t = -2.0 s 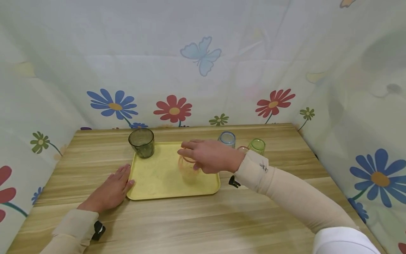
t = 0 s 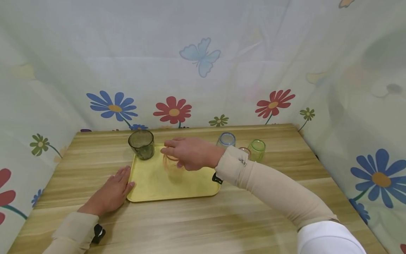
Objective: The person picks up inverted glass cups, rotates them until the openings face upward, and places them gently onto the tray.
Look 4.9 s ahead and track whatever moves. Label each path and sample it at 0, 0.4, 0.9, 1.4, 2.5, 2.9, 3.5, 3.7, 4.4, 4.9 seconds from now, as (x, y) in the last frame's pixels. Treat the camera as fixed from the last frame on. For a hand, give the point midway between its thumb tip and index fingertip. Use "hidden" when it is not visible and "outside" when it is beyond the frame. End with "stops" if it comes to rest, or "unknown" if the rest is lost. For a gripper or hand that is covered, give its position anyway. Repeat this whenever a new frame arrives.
large orange glass cup: (173, 166) (170, 163) (167, 162) (164, 163) (164, 154) (166, 150) (167, 149) (168, 149) (165, 147) (170, 137)
left hand: (131, 174) (131, 174) (137, 173) (154, 166) (156, 156) (155, 152) (156, 150) (158, 150) (162, 145) (158, 133)
right hand: (168, 159) (165, 157) (163, 156) (160, 156) (164, 148) (171, 144) (173, 145) (170, 148) (160, 149) (170, 133)

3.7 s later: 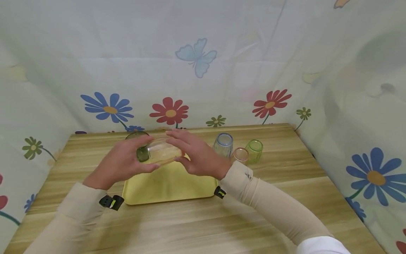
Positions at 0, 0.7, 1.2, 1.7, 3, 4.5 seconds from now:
large orange glass cup: (165, 151) (162, 149) (167, 138) (167, 137) (167, 136) (170, 143)
left hand: (155, 152) (159, 147) (155, 134) (156, 132) (160, 129) (164, 137)
right hand: (166, 150) (157, 151) (167, 135) (170, 130) (172, 128) (174, 135)

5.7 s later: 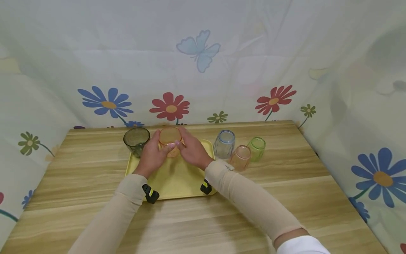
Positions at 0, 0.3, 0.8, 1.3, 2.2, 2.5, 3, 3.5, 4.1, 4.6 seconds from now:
left hand: (163, 135) (168, 135) (175, 145) (160, 154) (135, 167) (134, 171) (132, 172) (127, 176) stops
right hand: (174, 133) (175, 135) (175, 143) (183, 148) (213, 151) (223, 151) (230, 153) (232, 153) (233, 153) (230, 156)

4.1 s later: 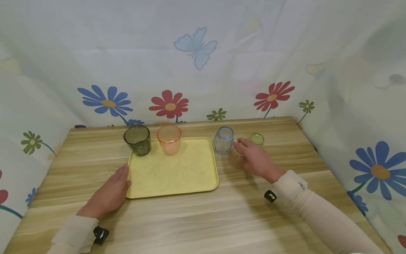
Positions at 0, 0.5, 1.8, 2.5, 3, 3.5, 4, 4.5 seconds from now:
small orange glass cup: (237, 157) (237, 157) (225, 160) (211, 160) (203, 160) (196, 162) (188, 163) (181, 163)
right hand: (232, 150) (229, 152) (217, 151) (205, 152) (197, 152) (190, 153) (181, 154) (176, 154)

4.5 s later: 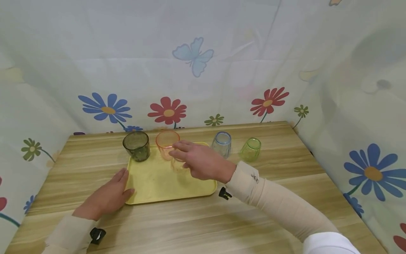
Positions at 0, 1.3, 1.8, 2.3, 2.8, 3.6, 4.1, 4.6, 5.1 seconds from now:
small orange glass cup: (180, 167) (167, 165) (167, 165) (171, 162) (167, 165) (185, 153) (195, 139) (198, 134) (196, 141)
left hand: (130, 178) (161, 166) (161, 166) (160, 163) (170, 160) (175, 149) (186, 134) (191, 128) (191, 134)
right hand: (174, 158) (168, 157) (169, 158) (173, 158) (167, 168) (184, 148) (198, 134) (202, 129) (201, 132)

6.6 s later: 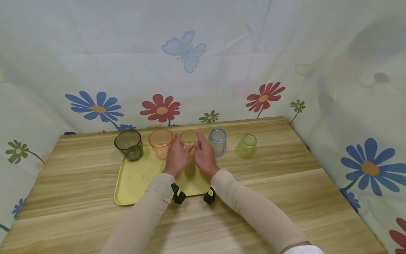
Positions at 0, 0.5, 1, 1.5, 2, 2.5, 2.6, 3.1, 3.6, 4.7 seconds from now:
left hand: (184, 137) (185, 137) (184, 148) (154, 162) (133, 175) (127, 178) (127, 178) (123, 179) (120, 182) (120, 182)
right hand: (193, 135) (193, 136) (190, 145) unknown

